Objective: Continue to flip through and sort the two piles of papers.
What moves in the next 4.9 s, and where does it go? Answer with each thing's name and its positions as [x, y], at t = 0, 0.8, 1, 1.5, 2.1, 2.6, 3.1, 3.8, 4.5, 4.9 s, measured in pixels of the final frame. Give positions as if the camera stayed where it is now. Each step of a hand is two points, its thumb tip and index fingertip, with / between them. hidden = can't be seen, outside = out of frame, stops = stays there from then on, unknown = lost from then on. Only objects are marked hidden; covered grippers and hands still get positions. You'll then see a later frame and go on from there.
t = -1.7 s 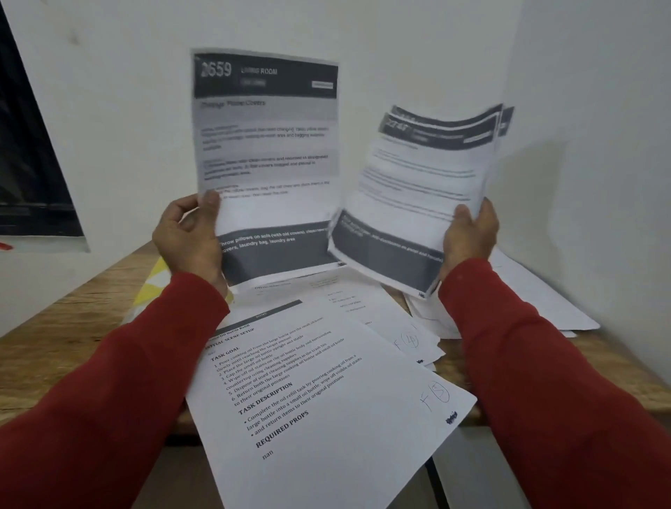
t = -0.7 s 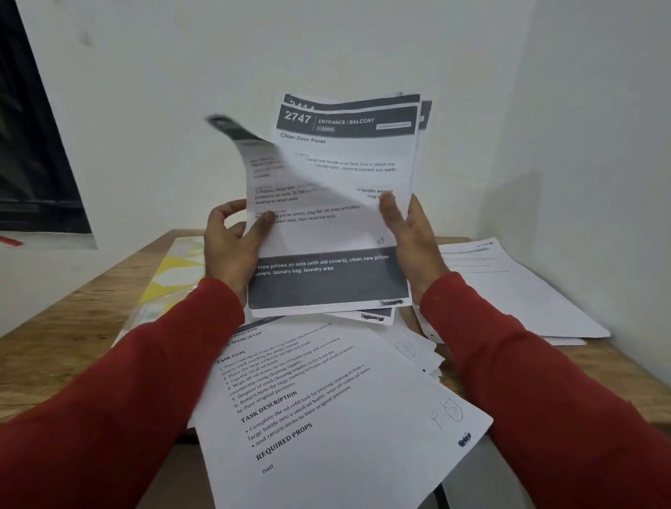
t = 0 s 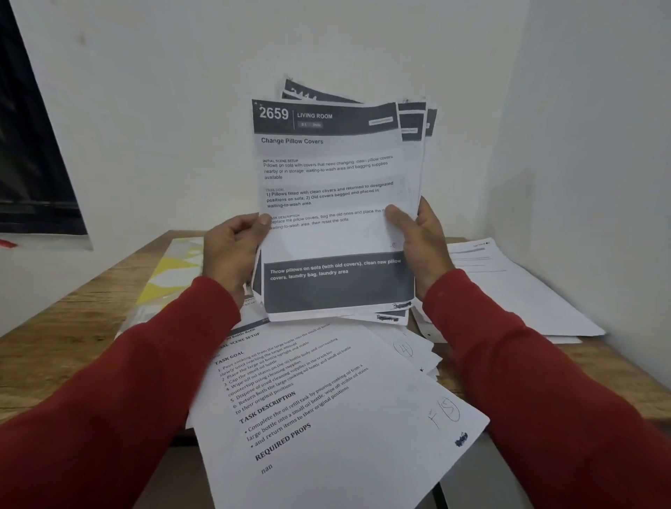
stack of printed sheets with dark bands: [342, 205] [466, 198] [429, 186] [336, 210] [338, 206] [344, 203] [452, 198] [365, 190] [347, 202] [352, 200]
sheet 2659, Change Pillow Covers: [333, 208] [461, 198] [427, 191] hidden hidden hidden hidden hidden hidden hidden
sheet 3791, Refill dish soap: hidden [285, 160] [316, 174] [322, 202] [336, 201] [347, 201] [450, 198] [429, 165] hidden hidden
sheet 1426, Wash the vegetable colander: hidden hidden hidden hidden hidden hidden [291, 157] [329, 190] [347, 206] [354, 205]
left hand: [267, 218]/[269, 219] [228, 192]/[214, 196] [247, 195]/[234, 200] [278, 221]/[251, 213] [261, 211]/[275, 218] [260, 205]/[243, 219] [222, 189]/[209, 186] [253, 202]/[243, 211] [271, 216]/[283, 221] [273, 211]/[269, 217]
right hand: [389, 211]/[387, 199] [485, 218]/[496, 208] [430, 210]/[430, 200] [389, 193]/[384, 195] [384, 216]/[384, 199] [391, 218]/[390, 200] [470, 215]/[478, 201] [397, 207]/[392, 194] [392, 212]/[394, 194] [397, 212]/[397, 195]

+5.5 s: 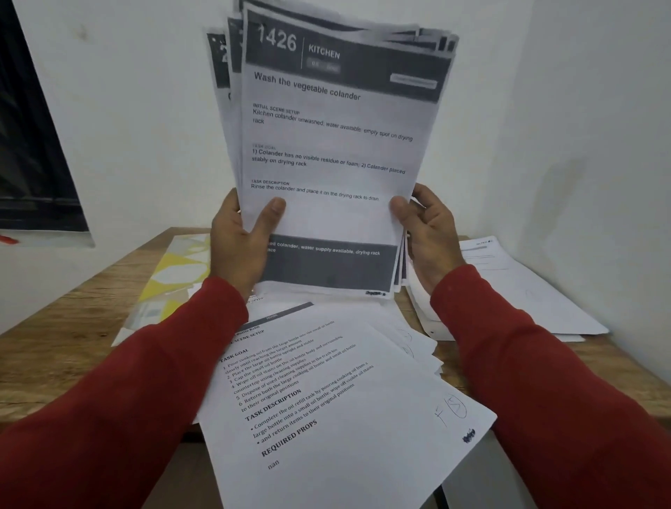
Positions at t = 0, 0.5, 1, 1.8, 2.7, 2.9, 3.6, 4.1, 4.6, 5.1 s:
stack of printed sheets with dark bands: [330, 157] [341, 187] [346, 170] [330, 195] [448, 184] [470, 176] [332, 182] [323, 215] [322, 222] [325, 215]
sheet 1426, Wash the vegetable colander: [333, 160] [341, 187] [346, 170] [330, 195] [451, 184] [470, 176] [332, 176] [325, 183] [335, 156] hidden
sheet 2946 with torn corner: hidden hidden hidden [251, 110] [299, 170] [294, 165] [302, 229] [318, 230] [319, 225] [318, 205]
left hand: [278, 199]/[267, 186] [305, 228]/[295, 213] [308, 232]/[299, 216] [274, 205]/[287, 205] [245, 198]/[249, 198] [238, 192]/[245, 193] [266, 224]/[262, 216] [290, 226]/[278, 219] [288, 222]/[279, 216] [274, 216]/[280, 216]
right hand: [392, 203]/[389, 189] [374, 219]/[378, 197] [376, 218]/[386, 193] [376, 221]/[380, 204] [471, 212]/[469, 216] [482, 209]/[477, 209] [376, 218]/[370, 208] [367, 224]/[363, 219] [376, 216]/[366, 219] [384, 211]/[373, 212]

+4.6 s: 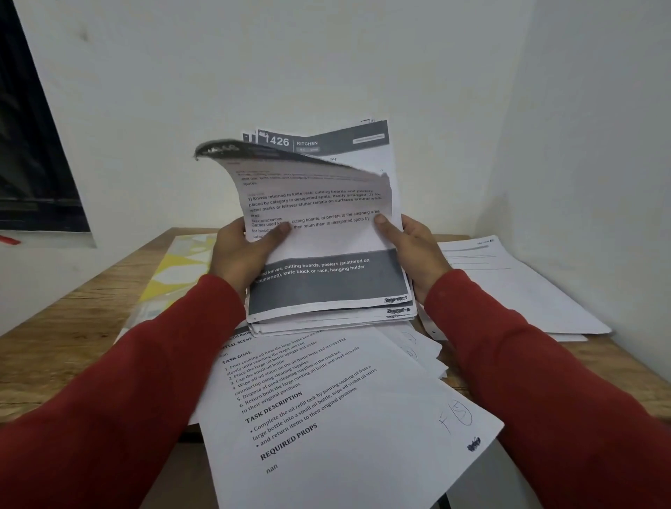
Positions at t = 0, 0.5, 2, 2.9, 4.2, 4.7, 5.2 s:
stack of printed sheets with dark bands: [323, 222] [326, 216] [341, 212] [324, 164] [394, 191] [393, 191] [367, 205]
loose pile of white task sheets: [334, 399] [334, 399] [334, 399] [334, 399] [317, 366] [315, 339] [315, 339]
sheet 1426, Wash the vegetable colander: [335, 155] hidden [343, 210] [327, 164] [394, 191] [395, 191] [367, 205]
sheet 2946 with torn corner: [320, 226] [319, 205] [263, 164] hidden hidden hidden hidden
left hand: [289, 223]/[279, 217] [274, 216]/[280, 216] [260, 202]/[295, 210] [283, 203]/[276, 189] [294, 358]/[314, 318] [289, 181]/[286, 205] [302, 215]/[316, 220]
right hand: [377, 216]/[367, 219] [386, 211]/[374, 212] [395, 214]/[384, 220] [382, 212]/[381, 195] [414, 219]/[418, 209] [412, 217]/[414, 206] [393, 229]/[394, 214]

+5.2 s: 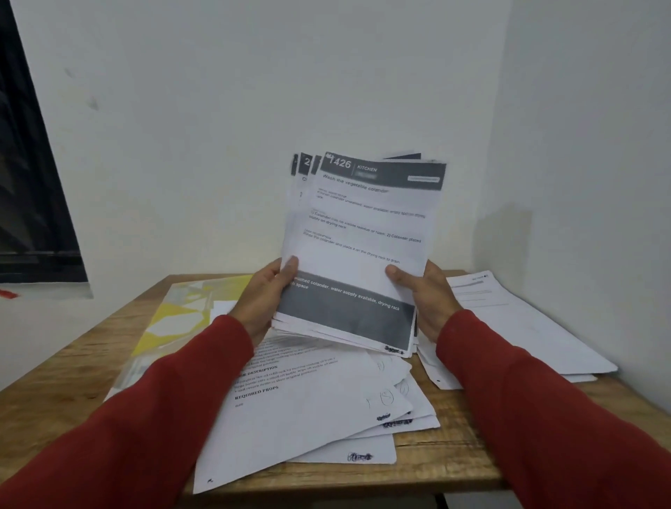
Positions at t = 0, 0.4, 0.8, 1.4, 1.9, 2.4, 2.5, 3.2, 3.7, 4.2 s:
stack of printed sheets with dark bands: [359, 250] [349, 253] [349, 261] [435, 239] [401, 226] [331, 257] [331, 259] [349, 249] [436, 238] [374, 238]
sheet 1426, Wash the vegetable colander: [359, 250] [351, 253] [351, 261] [438, 239] [408, 221] hidden hidden hidden hidden hidden
sheet 2946 with torn corner: hidden hidden [270, 238] [262, 223] [329, 248] [331, 257] [331, 259] [349, 245] [436, 238] [374, 238]
sheet 2946 with white margins: hidden hidden hidden hidden hidden hidden hidden [261, 267] [269, 240] [306, 260]
left hand: [296, 262]/[310, 266] [284, 257]/[294, 264] [281, 257]/[282, 262] [222, 239]/[230, 242] [279, 250]/[288, 255] [284, 256]/[287, 261] [284, 255]/[288, 261] [278, 256]/[271, 257] [217, 234]/[215, 231] [280, 253]/[289, 254]
right hand: [386, 272]/[386, 256] [383, 275]/[379, 258] [383, 275]/[380, 258] [461, 265]/[460, 252] [377, 269]/[376, 256] [397, 244]/[387, 256] [383, 254]/[380, 261] [394, 263]/[401, 256] [474, 260]/[479, 256] [405, 254]/[404, 252]

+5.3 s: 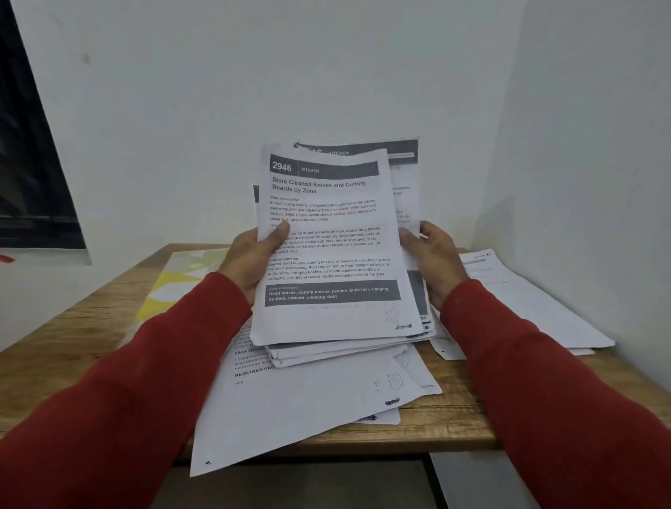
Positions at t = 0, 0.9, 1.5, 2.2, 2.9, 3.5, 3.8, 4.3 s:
stack of printed sheets with dark bands: [338, 247] [337, 244] [339, 234] [349, 235] [367, 222] [476, 195] [376, 208] [512, 169]
sheet 2946 with torn corner: [406, 210] [365, 228] [341, 234] [353, 235] [375, 215] [482, 195] [379, 205] [523, 169]
sheet 2946 with white margins: [330, 244] [289, 243] [282, 240] [274, 236] [298, 210] hidden hidden hidden
sheet 3414, Living Room: hidden hidden hidden hidden [266, 220] [276, 180] [282, 222] [316, 234]
left hand: [289, 230]/[296, 233] [278, 226]/[289, 234] [292, 222]/[300, 218] [271, 218]/[295, 216] [278, 220]/[291, 228] [231, 188]/[245, 202] [279, 212]/[290, 218] [263, 224]/[267, 225]
right hand: [397, 232]/[392, 229] [403, 234]/[398, 229] [378, 246]/[384, 229] [384, 239]/[383, 227] [404, 229]/[405, 217] [477, 213]/[492, 213] [402, 218]/[404, 205] [506, 212]/[513, 210]

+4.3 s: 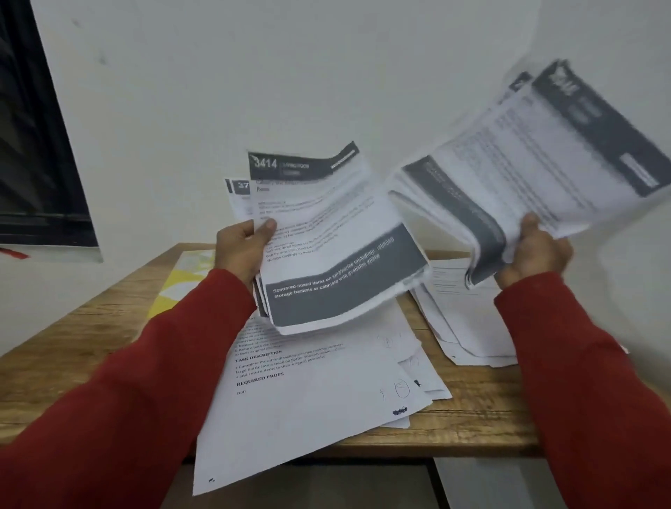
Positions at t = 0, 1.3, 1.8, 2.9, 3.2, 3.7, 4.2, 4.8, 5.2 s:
stack of printed sheets with dark bands: [524, 173] [370, 236] [393, 220] [477, 177] [537, 161] [374, 234] [381, 220] [422, 215] [463, 176]
sheet 2659, Change Pillow Covers: hidden hidden hidden hidden hidden hidden [282, 200] [299, 226] [335, 203]
sheet 3791, Refill dish soap: hidden hidden hidden hidden hidden [285, 212] [300, 200] hidden hidden
sheet 2946 with torn corner: [535, 173] [373, 230] [399, 216] [482, 177] [558, 155] [378, 230] [389, 215] [430, 210] [463, 176]
sheet 2747, Clean Door Panel: hidden hidden [295, 240] [342, 226] [323, 243] hidden hidden hidden hidden
left hand: [273, 225]/[277, 227] [304, 217]/[304, 195] [289, 214]/[298, 219] [290, 211]/[298, 211] [275, 223]/[277, 219] [292, 219]/[305, 204] [301, 220]/[279, 179] [280, 205]/[286, 205] [264, 187]/[297, 192]
right hand: [518, 216]/[524, 215] [397, 242]/[393, 229] [428, 227]/[435, 216] [472, 215]/[481, 213] [498, 211]/[495, 218] [406, 241]/[408, 224] [415, 235]/[413, 221] [446, 228]/[455, 216] [442, 218]/[451, 201]

